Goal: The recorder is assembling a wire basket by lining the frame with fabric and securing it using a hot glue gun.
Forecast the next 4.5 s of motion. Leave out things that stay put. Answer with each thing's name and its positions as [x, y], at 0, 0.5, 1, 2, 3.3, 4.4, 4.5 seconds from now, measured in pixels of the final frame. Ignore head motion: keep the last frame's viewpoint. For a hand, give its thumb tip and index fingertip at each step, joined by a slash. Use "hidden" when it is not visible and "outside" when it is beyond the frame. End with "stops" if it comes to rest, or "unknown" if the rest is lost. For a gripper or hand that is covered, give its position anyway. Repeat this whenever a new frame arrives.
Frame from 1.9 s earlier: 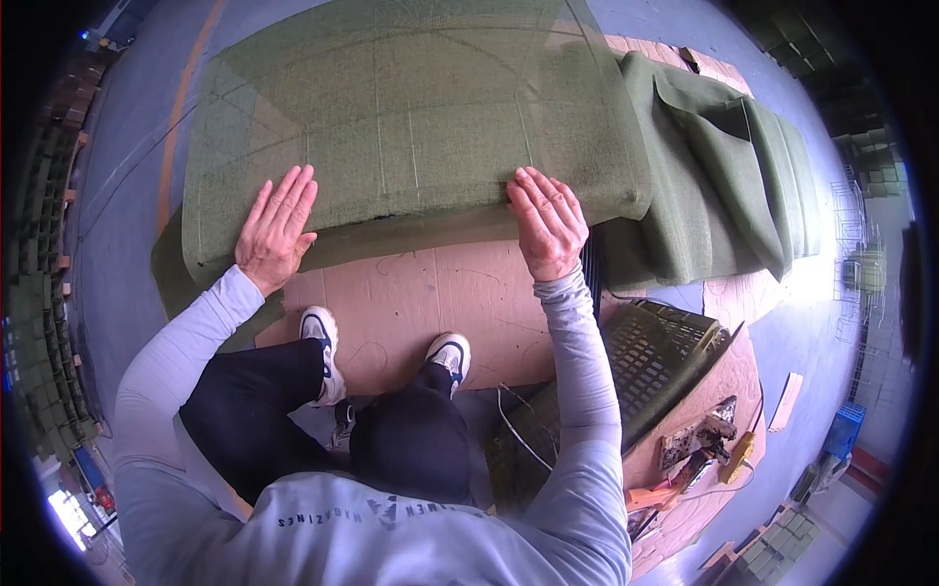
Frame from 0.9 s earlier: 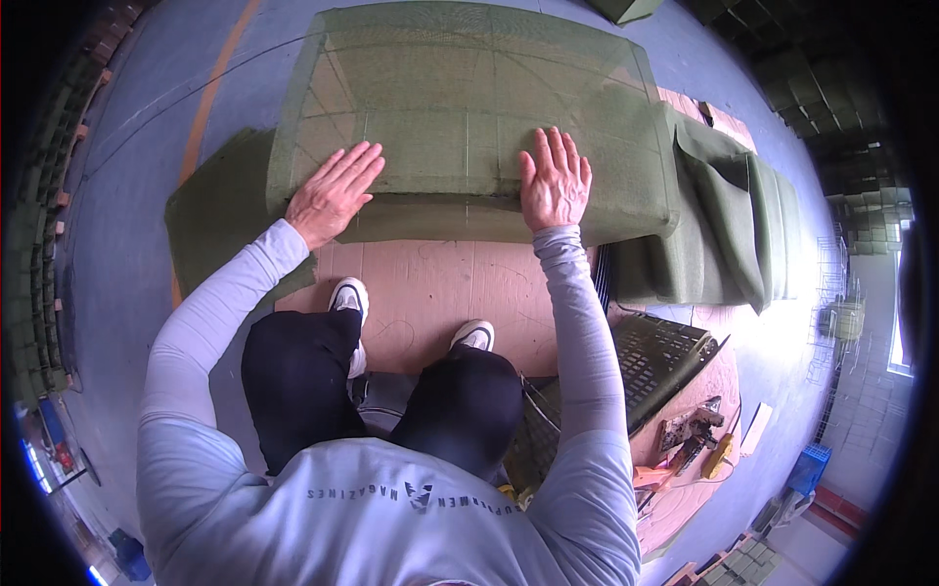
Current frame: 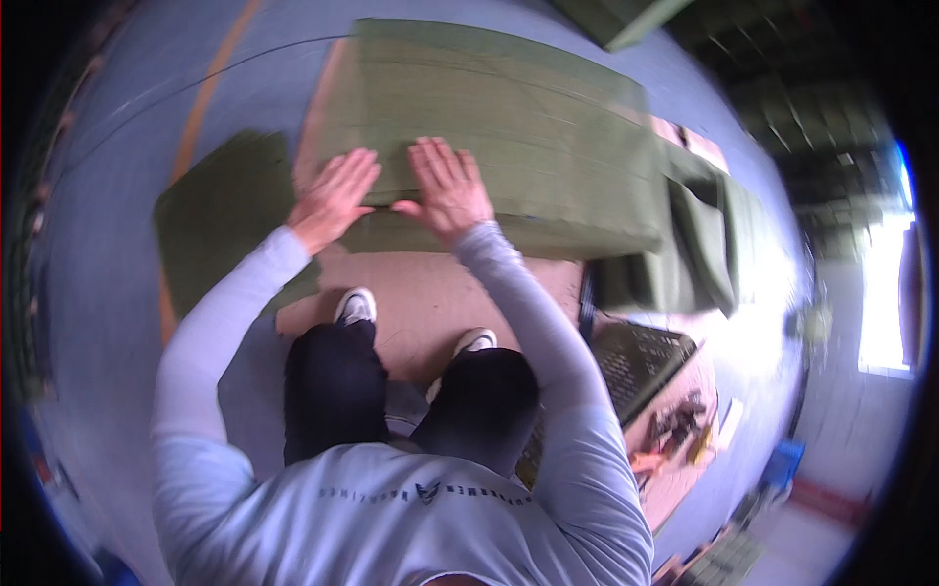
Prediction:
wire basket lined with green fabric: [491, 144] [498, 146] [500, 145] [515, 153] [525, 155] [499, 151] [493, 151]
left hand: [361, 211]/[374, 164] [379, 210]/[387, 160] [394, 207]/[404, 159] [398, 204]/[415, 160] [398, 211]/[414, 164] [396, 223]/[403, 171] [384, 220]/[392, 168]
right hand: [395, 209]/[417, 147] [408, 215]/[422, 158] [408, 204]/[431, 149] [457, 207]/[495, 159] [543, 221]/[569, 176] [514, 209]/[551, 170] [513, 211]/[552, 171]

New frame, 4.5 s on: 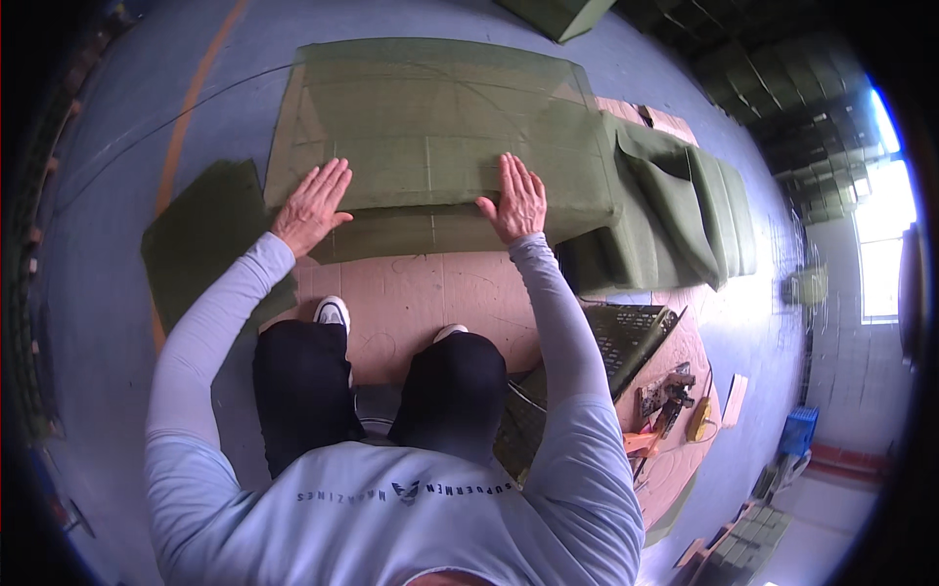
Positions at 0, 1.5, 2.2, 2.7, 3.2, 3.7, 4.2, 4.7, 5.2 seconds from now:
left hand: [349, 220]/[350, 171] [365, 215]/[366, 174] [361, 210]/[359, 165] [358, 203]/[359, 165] [358, 206]/[362, 166] [323, 213]/[329, 172] [340, 219]/[333, 156] [355, 215]/[352, 167] [356, 208]/[358, 166]
right hand: [471, 199]/[505, 155] [402, 212]/[390, 173] [362, 206]/[362, 153] [354, 207]/[361, 149] [413, 202]/[423, 150] [415, 201]/[431, 149] [415, 201]/[432, 149] [390, 215]/[399, 152] [376, 208]/[394, 150]

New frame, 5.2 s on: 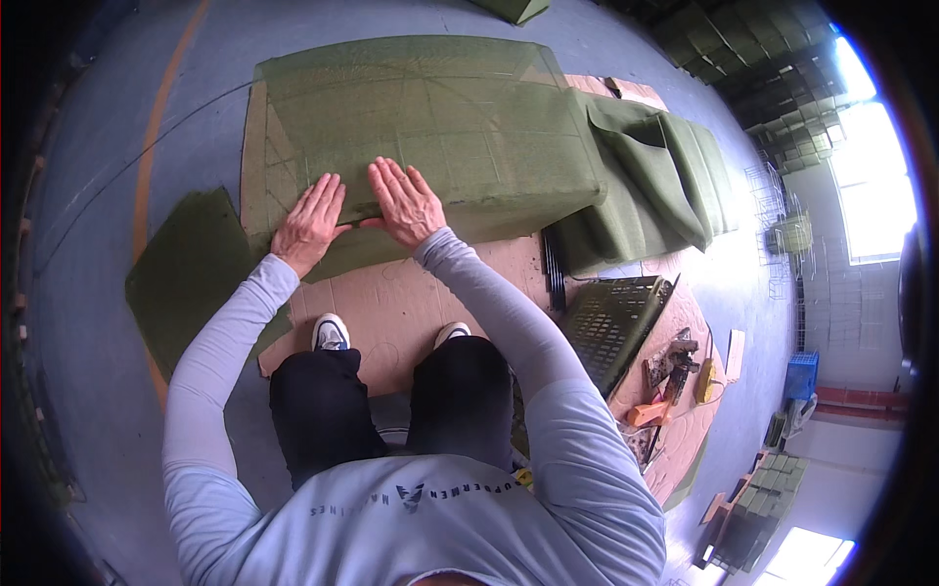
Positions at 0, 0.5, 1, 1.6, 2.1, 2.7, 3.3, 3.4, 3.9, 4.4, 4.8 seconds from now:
wire basket lined with green fabric: [425, 146] [411, 152] [413, 167] [414, 175] [424, 175] [435, 174] [428, 173] stops
left hand: [342, 229]/[339, 186] [300, 220]/[303, 176] [348, 228]/[342, 168] [419, 234]/[424, 182] [457, 240]/[463, 187] [444, 233]/[468, 191] [442, 234]/[458, 188] [438, 234]/[455, 190] [451, 252]/[456, 191] [464, 238]/[472, 183] [462, 241]/[478, 189]
right hand: [362, 226]/[374, 165] [576, 189]/[573, 202] [525, 224]/[554, 190] [489, 231]/[524, 183] [470, 231]/[506, 183] [458, 224]/[498, 191] [440, 216]/[476, 176] [437, 216]/[473, 177] [469, 257]/[514, 208] [512, 234]/[559, 202] [510, 235]/[563, 207]

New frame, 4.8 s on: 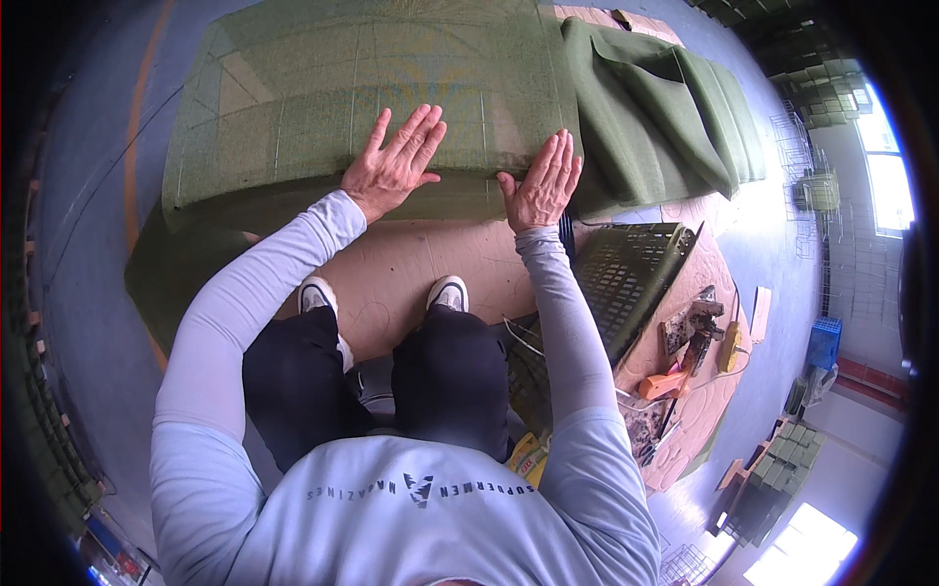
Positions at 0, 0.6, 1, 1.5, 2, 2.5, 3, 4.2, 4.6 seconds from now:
wire basket lined with green fabric: [377, 113] [356, 109] [372, 99] [393, 85] [389, 42] [388, 31] [397, 29] [403, 109] [386, 88]
left hand: [433, 184]/[441, 121] [371, 186]/[363, 117] [379, 181]/[383, 123] [371, 166]/[378, 108] [375, 18]/outside [407, 2]/outside [501, 1]/outside [436, 126]/[448, 87] [420, 131]/[427, 91]
right hand: [491, 173]/[554, 136] [429, 167]/[467, 105] [383, 158]/[416, 101] [552, 152]/[574, 141] [572, 24]/[568, 36] [568, 10]/[562, 14] [574, 11]/[568, 12] [655, 239]/[663, 241] [673, 367]/[667, 368]

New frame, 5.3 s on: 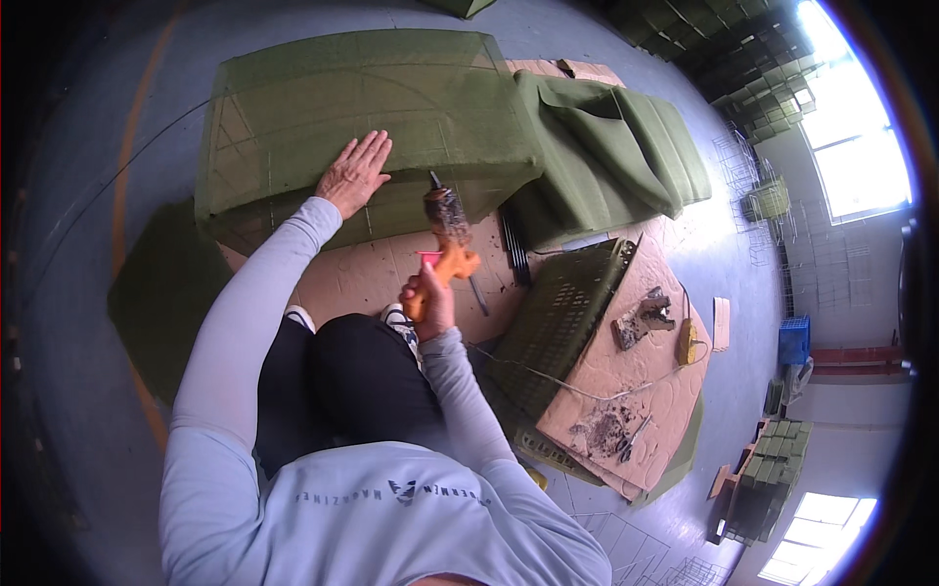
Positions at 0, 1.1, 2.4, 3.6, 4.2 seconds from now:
orange hot glue gun: [449, 252] [433, 242] [494, 233] [450, 235] [517, 228]
right hand: [427, 264]/[421, 274] [418, 250]/[412, 257] [482, 231]/[473, 240] [434, 242]/[427, 255] [510, 222]/[501, 232]

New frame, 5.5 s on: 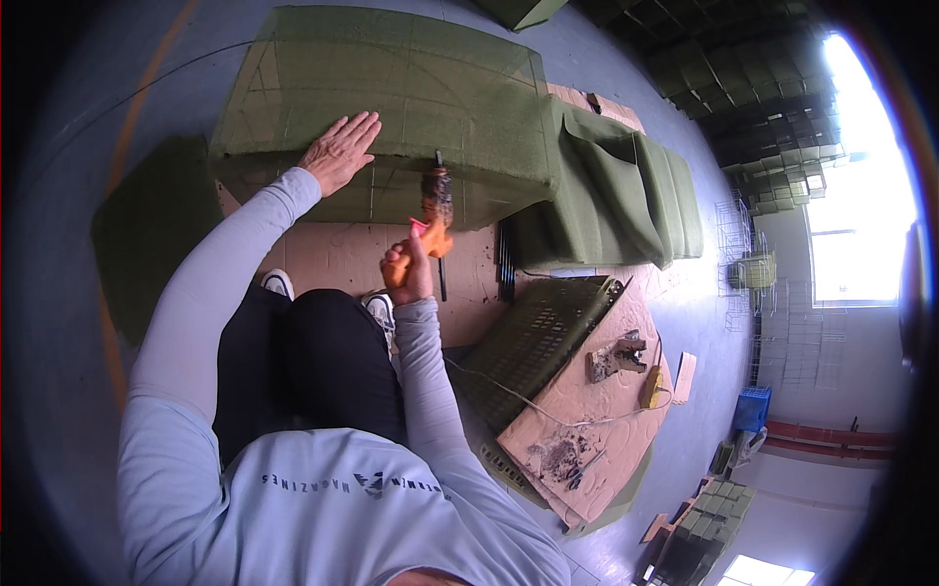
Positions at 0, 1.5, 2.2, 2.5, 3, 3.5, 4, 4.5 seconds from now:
wire basket lined with green fabric: [389, 117] [395, 126] [405, 126] [410, 124] stops
orange hot glue gun: [433, 229] [497, 252] [459, 240] [443, 227] [488, 229] [511, 238] [436, 230] [512, 241]
right hand: [415, 231]/[404, 242] [492, 262]/[470, 265] [457, 243]/[432, 248] [439, 229]/[415, 232] [483, 230]/[459, 231] [510, 234]/[490, 233] [433, 231]/[411, 236] [512, 234]/[494, 234]

